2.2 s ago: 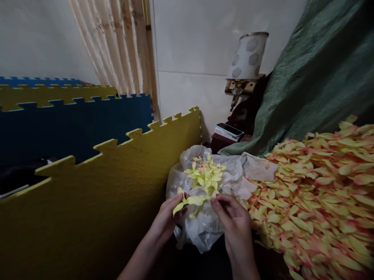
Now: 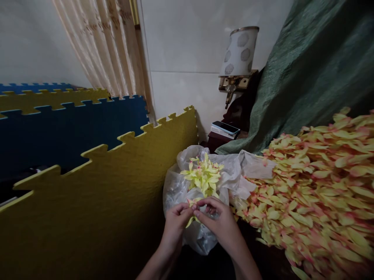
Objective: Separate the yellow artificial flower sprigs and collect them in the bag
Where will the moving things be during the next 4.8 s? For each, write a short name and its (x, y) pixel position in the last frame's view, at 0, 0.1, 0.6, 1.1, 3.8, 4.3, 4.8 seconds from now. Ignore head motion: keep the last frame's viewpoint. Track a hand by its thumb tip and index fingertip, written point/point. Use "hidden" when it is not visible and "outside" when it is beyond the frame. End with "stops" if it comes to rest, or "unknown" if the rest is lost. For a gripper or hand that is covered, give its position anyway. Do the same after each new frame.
yellow artificial flower sprig: (193, 212) (195, 213) (201, 215) (182, 199) hidden hidden hidden
left hand: (199, 207)/(195, 214) (202, 211)/(196, 214) (203, 214)/(201, 212) (180, 192)/(181, 193) outside outside outside
right hand: (196, 209)/(196, 206) (197, 209)/(197, 209) (198, 208)/(200, 208) (223, 180)/(225, 181) unknown

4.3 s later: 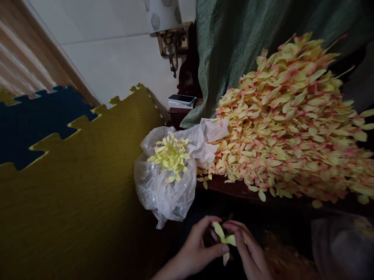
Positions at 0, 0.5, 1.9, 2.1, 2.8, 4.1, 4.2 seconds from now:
stack of yellow flower sprigs: (224, 240) (217, 235) (206, 228) (215, 230) (219, 241) (217, 234) (219, 229)
left hand: (230, 252)/(223, 223) (222, 232)/(213, 232) (205, 206)/(209, 206) (213, 218)/(216, 214) (226, 247)/(233, 236) (216, 230)/(216, 223) (214, 223)/(213, 222)
right hand: (233, 232)/(223, 228) (225, 229)/(224, 239) (218, 231)/(216, 237) (221, 229)/(220, 229) (226, 239)/(226, 249) (229, 230)/(228, 244) (227, 230)/(228, 246)

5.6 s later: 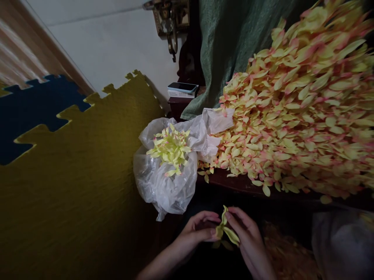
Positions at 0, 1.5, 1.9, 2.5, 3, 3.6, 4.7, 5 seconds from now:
stack of yellow flower sprigs: (225, 228) (219, 230) (218, 234) (218, 239) (217, 238) (217, 236) (218, 235) (220, 233)
left hand: (218, 233)/(220, 221) (215, 226)/(219, 215) (218, 226)/(224, 216) (219, 230)/(231, 226) (220, 229)/(231, 224) (221, 230)/(229, 226) (223, 228)/(233, 227) (220, 225)/(230, 220)
right hand: (225, 214)/(223, 213) (224, 219)/(223, 217) (216, 228)/(217, 227) (219, 228)/(218, 230) (220, 227)/(218, 230) (219, 227)/(217, 231) (220, 227)/(221, 232) (221, 222)/(221, 227)

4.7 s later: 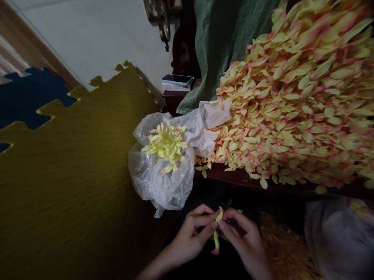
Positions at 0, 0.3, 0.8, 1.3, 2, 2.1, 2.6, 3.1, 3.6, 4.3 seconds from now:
stack of yellow flower sprigs: (217, 230) (219, 227) (216, 221) (218, 222) (222, 228) (222, 229) (222, 235) (222, 236) (224, 236) (218, 223)
left hand: (221, 223)/(231, 221) (219, 220)/(228, 214) (214, 212)/(220, 211) (218, 216)/(223, 209) (224, 219)/(230, 219) (224, 220)/(231, 220) (227, 228)/(231, 222) (224, 225)/(231, 223) (225, 224)/(233, 232) (220, 214)/(225, 218)
right hand: (218, 222)/(220, 226) (220, 217)/(220, 222) (217, 214)/(215, 215) (219, 215)/(216, 211) (222, 221)/(220, 217) (222, 222)/(220, 219) (223, 227)/(221, 226) (222, 228)/(221, 228) (224, 227)/(223, 227) (221, 220)/(217, 219)

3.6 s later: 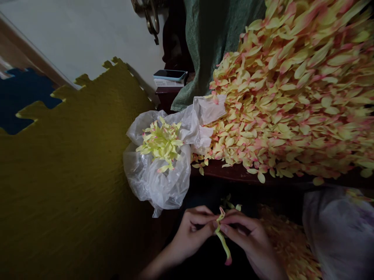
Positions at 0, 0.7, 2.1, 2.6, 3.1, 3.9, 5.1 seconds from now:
stack of yellow flower sprigs: (221, 234) (215, 221) (201, 207) (137, 184) (133, 179) (152, 194) (156, 201)
yellow artificial flower sprig: hidden hidden hidden (184, 174) (154, 133) hidden hidden
left hand: (222, 223)/(231, 229) (217, 212)/(222, 215) (195, 201)/(203, 200) (126, 178)/(139, 175) (123, 173)/(134, 168) (154, 189)/(157, 178) (157, 190)/(163, 183)
right hand: (222, 225)/(220, 225) (218, 217)/(214, 217) (209, 204)/(210, 200) (196, 169)/(198, 169) (163, 127)/(164, 124) (150, 188)/(153, 184) (150, 197)/(156, 190)

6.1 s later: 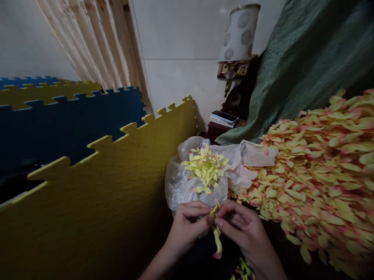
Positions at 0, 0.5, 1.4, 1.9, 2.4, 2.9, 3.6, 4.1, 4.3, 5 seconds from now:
stack of yellow flower sprigs: (216, 228) (214, 216) (174, 170) (192, 180) (204, 197) (204, 197) (200, 192) (187, 184) (178, 176) (178, 169)
yellow artificial flower sprig: hidden hidden hidden hidden hidden hidden hidden (210, 174) (212, 164) hidden
left hand: (219, 217)/(221, 213) (214, 207)/(217, 204) (171, 167)/(171, 169) (192, 175)/(192, 170) (202, 188)/(205, 184) (201, 187)/(205, 184) (201, 182)/(202, 182) (186, 173)/(185, 174) (181, 169)/(181, 173) (180, 172)/(180, 170)
right hand: (214, 218)/(217, 220) (214, 209)/(212, 208) (217, 160)/(218, 162) (203, 169)/(201, 166) (202, 189)/(205, 185) (201, 189)/(205, 185) (205, 185)/(201, 188) (217, 172)/(216, 171) (220, 162)/(220, 162) (198, 165)/(194, 165)

